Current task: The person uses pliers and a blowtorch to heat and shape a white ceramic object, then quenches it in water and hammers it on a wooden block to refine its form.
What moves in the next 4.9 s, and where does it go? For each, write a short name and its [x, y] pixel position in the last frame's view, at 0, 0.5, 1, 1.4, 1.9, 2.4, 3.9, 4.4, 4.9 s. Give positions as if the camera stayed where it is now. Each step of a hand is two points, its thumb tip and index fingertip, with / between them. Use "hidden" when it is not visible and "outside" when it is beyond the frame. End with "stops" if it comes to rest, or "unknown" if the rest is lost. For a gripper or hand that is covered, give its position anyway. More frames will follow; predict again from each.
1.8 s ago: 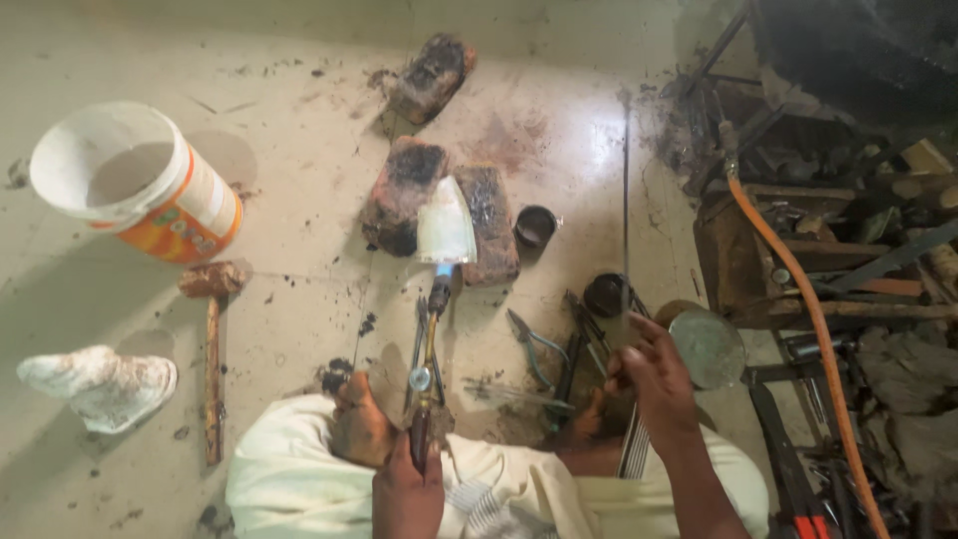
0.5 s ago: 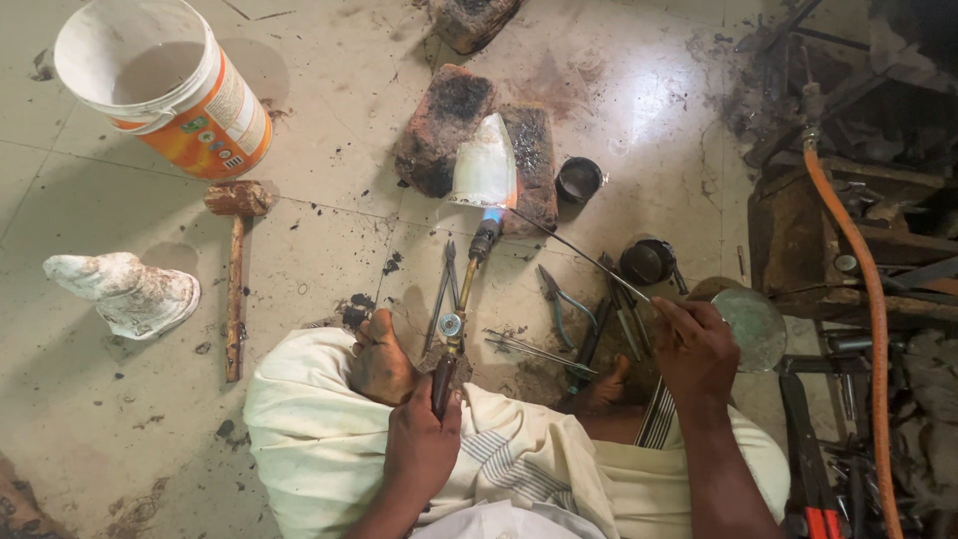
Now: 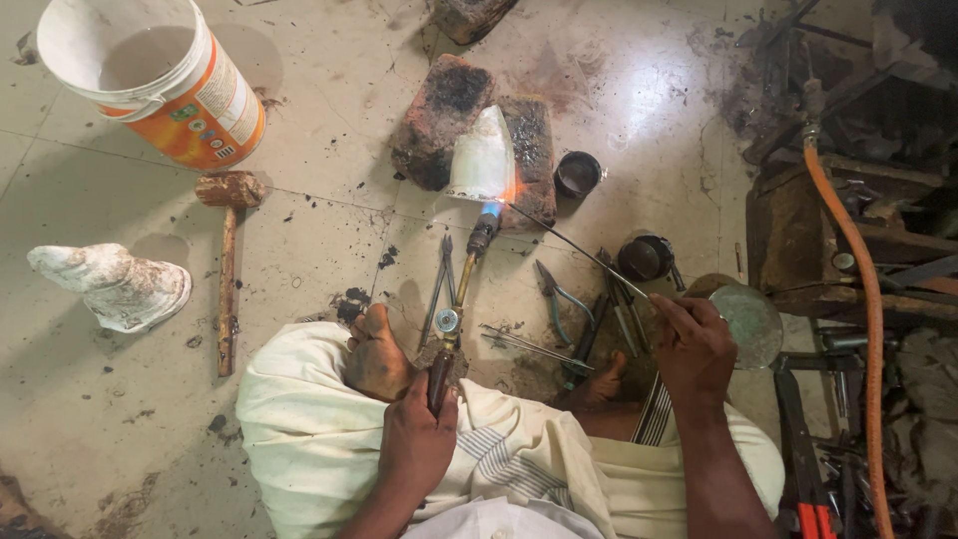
brass blowtorch with dark handle: [454, 307] [451, 306] [449, 305] [447, 300] [447, 292] stops
long thin metal rod: [584, 252] [581, 252] [579, 249] [574, 241] [573, 237] stops
left hand: [452, 390]/[441, 386] [450, 389]/[439, 389] [448, 387]/[438, 387] [447, 381]/[437, 382] [445, 373]/[437, 370] stops
right hand: [668, 313]/[657, 295] [663, 312]/[655, 294] [663, 312]/[654, 293] [657, 303]/[649, 287] [652, 296]/[646, 282] [657, 293]/[647, 276] [649, 285]/[643, 272] stops

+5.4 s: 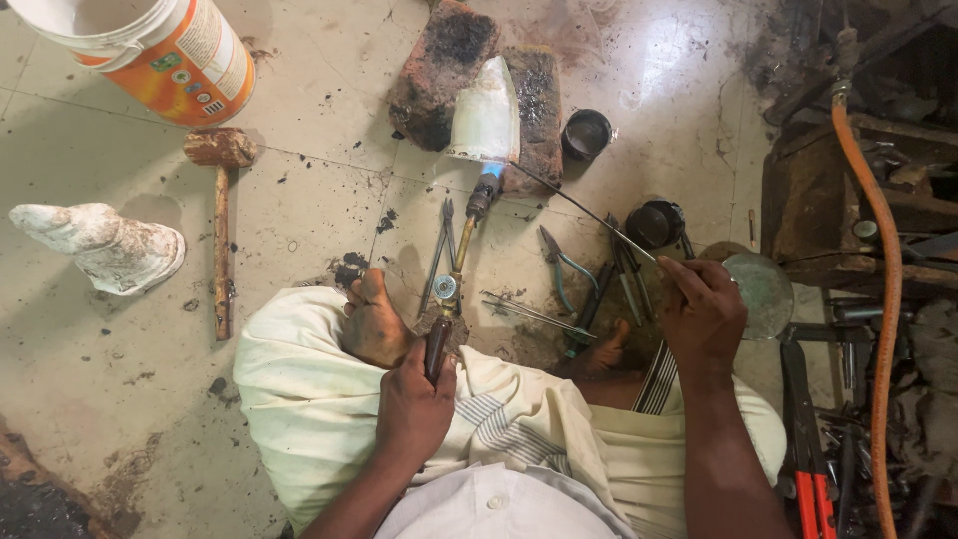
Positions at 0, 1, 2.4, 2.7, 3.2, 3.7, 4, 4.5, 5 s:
long thin metal rod: [585, 211] [612, 199] [601, 207] [598, 209] [589, 212] stops
right hand: [668, 273]/[664, 258] [680, 277]/[684, 265] [674, 277]/[676, 267] [672, 278]/[674, 267] [670, 282]/[666, 267] stops

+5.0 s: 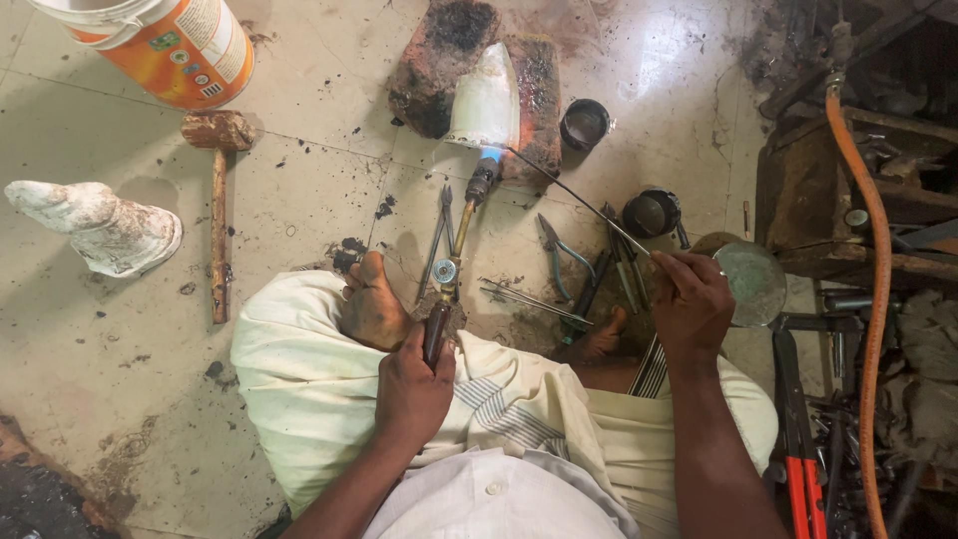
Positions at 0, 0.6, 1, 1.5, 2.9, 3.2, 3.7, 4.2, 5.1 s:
long thin metal rod: [582, 202] [584, 201] [584, 202] [584, 199] [605, 191] [599, 191] [597, 191] [595, 195] [603, 188]
right hand: [660, 266]/[658, 254] [661, 267]/[659, 253] [663, 267]/[658, 252] [660, 263]/[659, 252] [677, 261]/[678, 252] [682, 249]/[682, 241] [676, 242]/[677, 236] [678, 245]/[675, 239] [686, 245]/[686, 237]

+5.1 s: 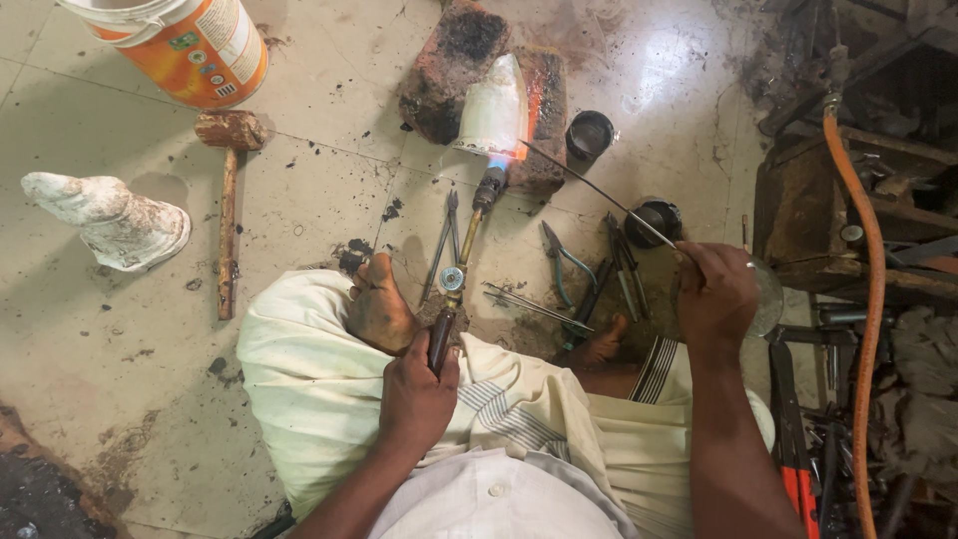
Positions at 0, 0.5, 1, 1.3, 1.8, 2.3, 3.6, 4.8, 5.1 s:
brass blowtorch with dark handle: [460, 266] [463, 264] [465, 261] [467, 261] [473, 265] [474, 265] [474, 234] [358, 213] [358, 214]
long thin metal rod: [600, 193] [621, 213] [624, 215] [625, 221] [602, 253] [559, 276] [547, 284] [478, 178] [462, 206]
left hand: [454, 350]/[444, 344] [458, 347]/[448, 341] [461, 343]/[450, 339] [463, 342]/[452, 340] [464, 346]/[457, 337] [466, 347]/[457, 344] [467, 341]/[461, 313] [368, 280]/[371, 276] [365, 279]/[371, 270]
right hand: [683, 254]/[683, 246] [693, 278]/[702, 275] [693, 282]/[699, 277] [691, 288]/[697, 283] [663, 308]/[662, 300] [614, 338]/[609, 318] [457, 280]/[437, 258] [524, 263]/[530, 249] [588, 264]/[593, 256]

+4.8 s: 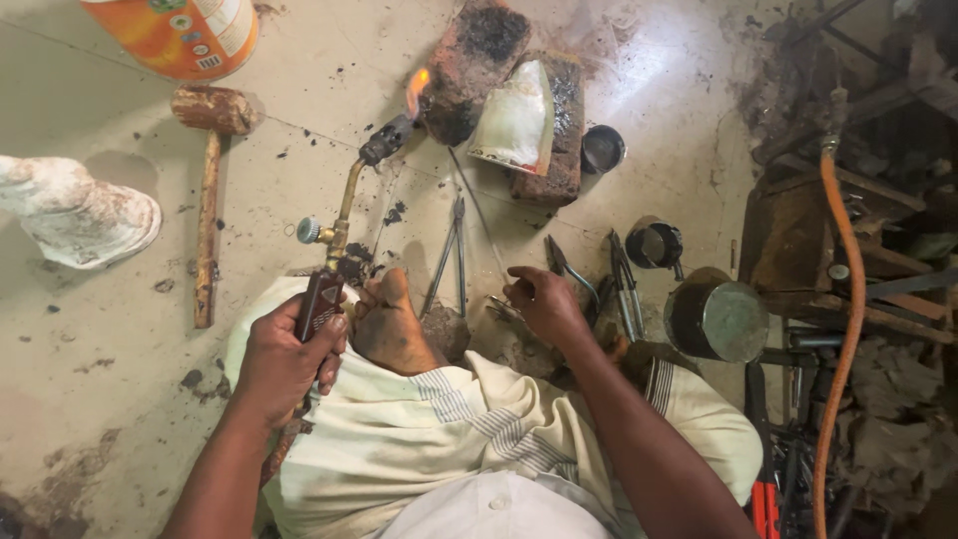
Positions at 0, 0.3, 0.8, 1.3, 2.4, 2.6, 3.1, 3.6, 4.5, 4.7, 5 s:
brass blowtorch with dark handle: [335, 240] [336, 240] [334, 241] [330, 241] [319, 235] [317, 235] [312, 233] [310, 235] [306, 233] [304, 232] [304, 208]
white cone-shaped workpiece: [515, 123] [515, 123] [515, 123] [515, 123] [511, 119] [509, 122] [517, 144] [510, 151] [531, 132] [557, 135] [537, 147]
long thin metal rod: [479, 214] [453, 252] stops
teal-handled pliers: [564, 266] [564, 266] [557, 254] [497, 218] [501, 189] [540, 204] [536, 225] [517, 227] [534, 225] [553, 235] [531, 227]
left hand: [344, 319]/[347, 312] [342, 319]/[348, 305] [340, 319]/[346, 305] [337, 317]/[344, 303] [325, 310]/[333, 297] [323, 310]/[332, 295] [320, 311]/[327, 296] [316, 312]/[324, 298] [314, 310]/[320, 295] [310, 309]/[316, 295] [301, 285]/[304, 281]
right hand: [512, 290]/[518, 274] [578, 294]/[583, 286] [553, 269]/[566, 272] [495, 241]/[506, 251] [505, 204]/[494, 214] [556, 210]/[543, 221] [549, 232]/[534, 238] [512, 242]/[516, 250] [532, 245]/[514, 256] [548, 261]/[527, 265] [529, 245]/[514, 258]

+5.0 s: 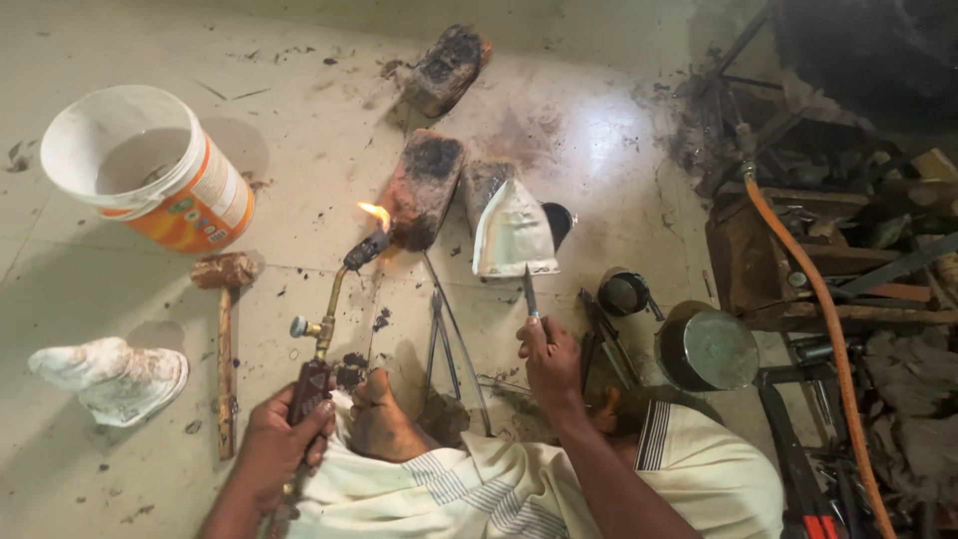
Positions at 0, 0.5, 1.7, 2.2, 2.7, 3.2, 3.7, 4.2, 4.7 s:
brass blowtorch with dark handle: [325, 332] [330, 267] [338, 286] stops
white cone-shaped workpiece: [515, 234] [504, 246] [501, 245] [502, 247] [498, 236] [497, 236] [496, 242] [293, 121] [152, 167]
teal-handled pliers: [531, 302] [515, 303] [515, 296] [518, 286] [514, 285] [516, 292] [521, 285] [339, 121] [129, 161]
left hand: [332, 403]/[335, 398] [322, 334]/[308, 330] [306, 378]/[269, 343] [305, 385]/[286, 366] [304, 384]/[287, 368] [305, 383]/[289, 369] [309, 382]/[294, 367] [334, 384]/[319, 369] [369, 388]/[350, 371]
right hand: [533, 319]/[523, 335] [515, 319]/[507, 337] [517, 309]/[510, 324] [520, 295]/[513, 311] [517, 298]/[512, 314] [520, 303]/[509, 313] [528, 295]/[517, 308] [359, 139]/[380, 116] [147, 163]/[149, 143]

